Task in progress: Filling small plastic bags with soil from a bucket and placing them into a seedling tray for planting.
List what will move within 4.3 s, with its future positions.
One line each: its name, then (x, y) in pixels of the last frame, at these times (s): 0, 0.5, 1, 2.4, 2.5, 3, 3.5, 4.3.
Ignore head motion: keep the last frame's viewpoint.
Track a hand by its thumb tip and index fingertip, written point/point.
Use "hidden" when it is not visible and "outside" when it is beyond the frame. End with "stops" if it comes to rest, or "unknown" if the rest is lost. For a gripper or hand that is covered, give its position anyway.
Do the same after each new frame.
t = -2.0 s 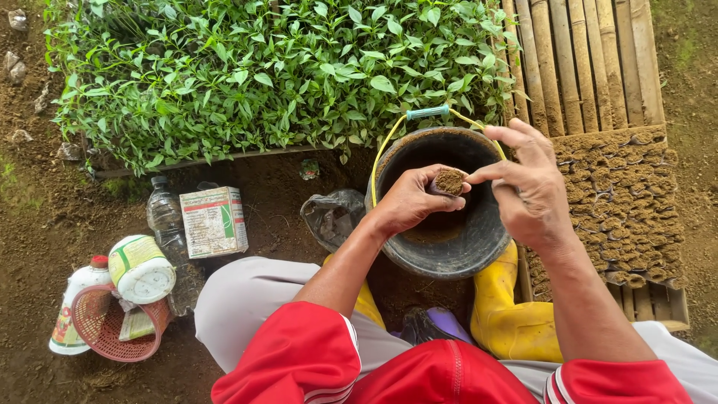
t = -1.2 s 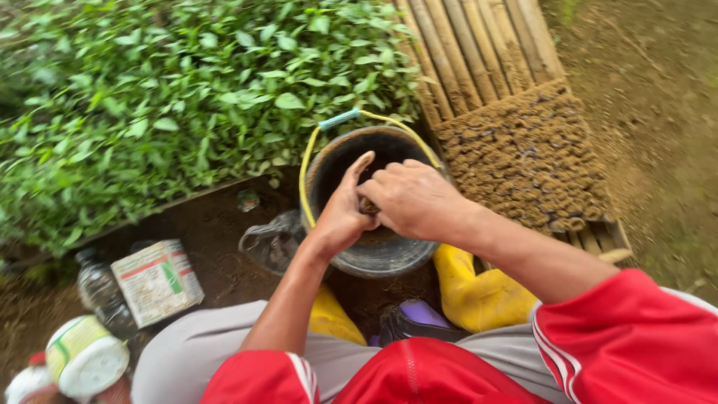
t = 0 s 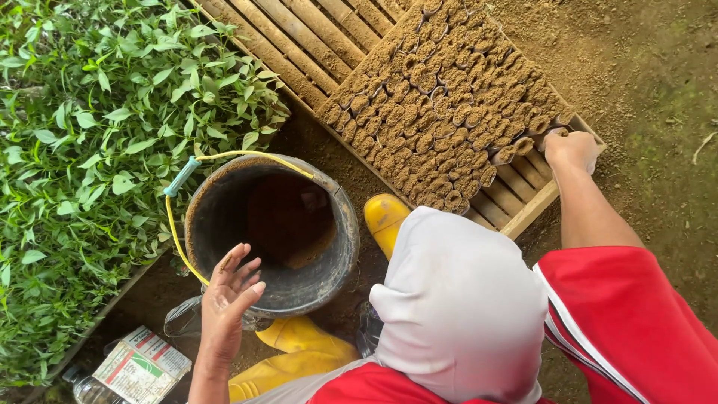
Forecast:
small plastic seedling bag: (554, 136) (542, 140) (538, 146) hidden hidden hidden hidden hidden
left hand: (259, 290)/(242, 245) (264, 286)/(250, 245) (238, 288)/(233, 256) (234, 264)/(243, 257) (230, 264)/(241, 258) (215, 262)/(225, 254) (219, 256)/(217, 244) (225, 256)/(218, 232)
right hand: (533, 129)/(539, 139) (553, 144)/(546, 154) (576, 15)/outside (228, 259)/(235, 259) (231, 255)/(239, 257) (271, 214)/(267, 212) (288, 208)/(287, 205) (228, 238)/(234, 238)

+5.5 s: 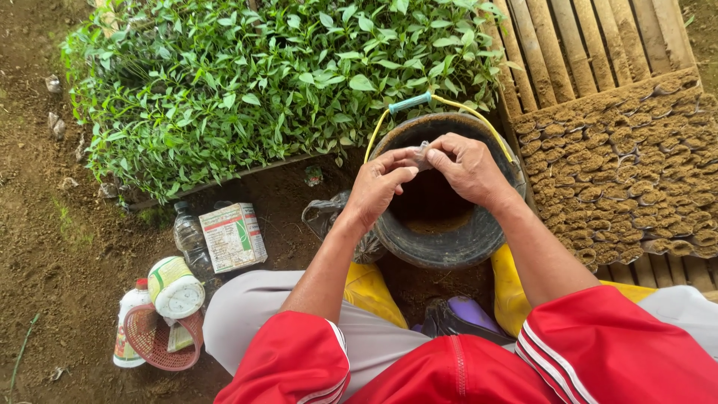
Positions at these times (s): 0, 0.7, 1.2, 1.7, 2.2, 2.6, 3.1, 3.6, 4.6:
small plastic seedling bag: (420, 156) (405, 156) (413, 164) (410, 172) (421, 181) (417, 180) (419, 180) (416, 172) (409, 161)
left hand: (415, 173)/(418, 153) (410, 182)/(405, 156) (410, 192)/(412, 161) (396, 197)/(411, 173) (406, 198)/(419, 180) (407, 200)/(420, 187) (406, 198)/(416, 182) (406, 202)/(413, 180) (427, 176)/(421, 156)
right hand: (431, 153)/(427, 160) (447, 186)/(443, 178) (405, 224)/(413, 218) (426, 183)/(426, 188) (454, 115)/(439, 142) (439, 126)/(421, 148) (436, 161)/(414, 167) (429, 186)/(411, 166) (439, 157)/(425, 141)

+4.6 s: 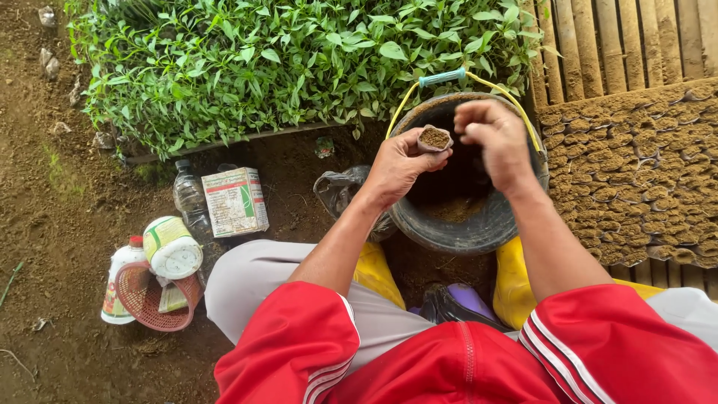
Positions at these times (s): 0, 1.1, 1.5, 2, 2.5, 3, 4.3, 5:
small plastic seedling bag: (434, 140) (439, 154) (442, 157) (443, 160) (437, 147) (433, 147) (427, 158) outside
left hand: (451, 158)/(446, 137) (454, 171)/(451, 144) (453, 175)/(453, 147) (454, 180)/(455, 153) (450, 168)/(449, 140) (447, 167)/(446, 140) (428, 179)/(432, 119) (427, 178)/(427, 141)
right hand: (465, 140)/(451, 121) (471, 127)/(469, 147) (497, 67)/(488, 103) (461, 84)/(466, 127) (463, 112)/(442, 133) (443, 134)/(449, 147) (434, 176)/(438, 149) outside

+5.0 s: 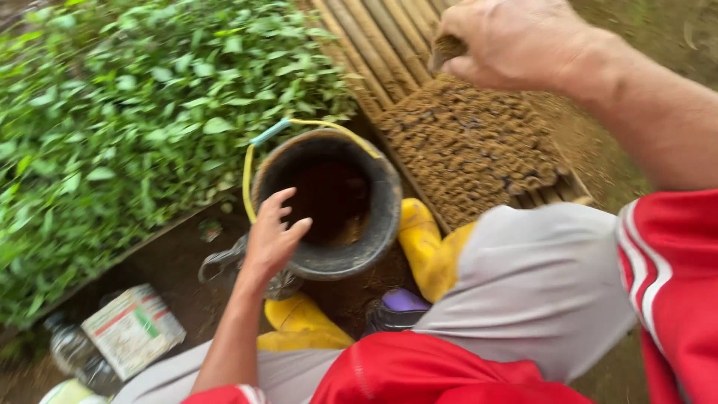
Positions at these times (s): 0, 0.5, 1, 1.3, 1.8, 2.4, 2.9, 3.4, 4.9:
small plastic seedling bag: (447, 52) (557, 177) (524, 188) (510, 190) (507, 193) (506, 194) (506, 190) (508, 190) hidden
right hand: (455, 69)/(458, 53) (553, 180)/(553, 186) (520, 186)/(518, 200) (518, 186)/(514, 192) (516, 191)/(511, 193) (519, 188)/(520, 190) (519, 184)/(521, 187) (527, 186)/(523, 188) (336, 192)/(341, 194)

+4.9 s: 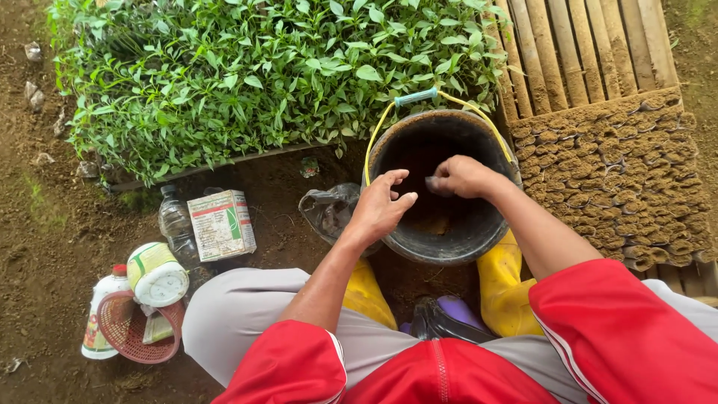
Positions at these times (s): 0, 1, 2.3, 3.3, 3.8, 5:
small plastic seedling bag: (433, 183) (430, 144) (422, 143) (421, 149) (419, 149) (411, 155)
left hand: (413, 199)/(405, 176) (422, 164)/(420, 153) (424, 162)/(419, 144) (421, 168)/(420, 145) (424, 172)/(426, 148) (405, 183)/(411, 154)
right hand: (440, 183)/(441, 186) (434, 147)/(439, 154) (435, 146)/(429, 152) (434, 152)/(433, 153) (435, 150)/(431, 153) (399, 199)/(408, 202)

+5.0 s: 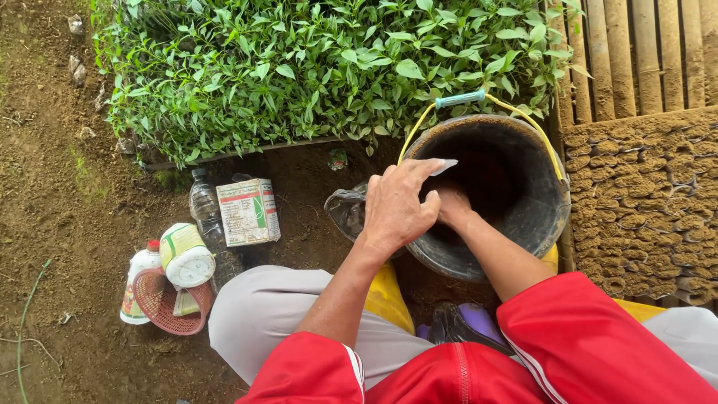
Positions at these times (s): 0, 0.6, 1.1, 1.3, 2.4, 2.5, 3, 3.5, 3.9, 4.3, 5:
small plastic seedling bag: (443, 166) (439, 177) (454, 189) (449, 192) (454, 186) (464, 181) (470, 183) (467, 185) (456, 180) (453, 186) (456, 187)
left hand: (433, 197)/(442, 165) (429, 203)/(443, 178) (439, 214)/(453, 195) (440, 219)/(451, 201) (449, 204)/(459, 184) (447, 199)/(458, 176) (482, 210)/(476, 169) (480, 204)/(481, 173) (469, 204)/(473, 173) (465, 206)/(469, 177) (467, 209)/(470, 180)
right hand: (425, 198)/(434, 202) (454, 180)/(455, 187) (498, 124)/(478, 147) (484, 136)/(473, 168) (448, 200)/(441, 187) (449, 195)/(446, 183) (457, 201)/(458, 185) (508, 192)/(467, 176) (486, 177)/(473, 170) (439, 232)/(444, 223) (524, 135)/(512, 158)

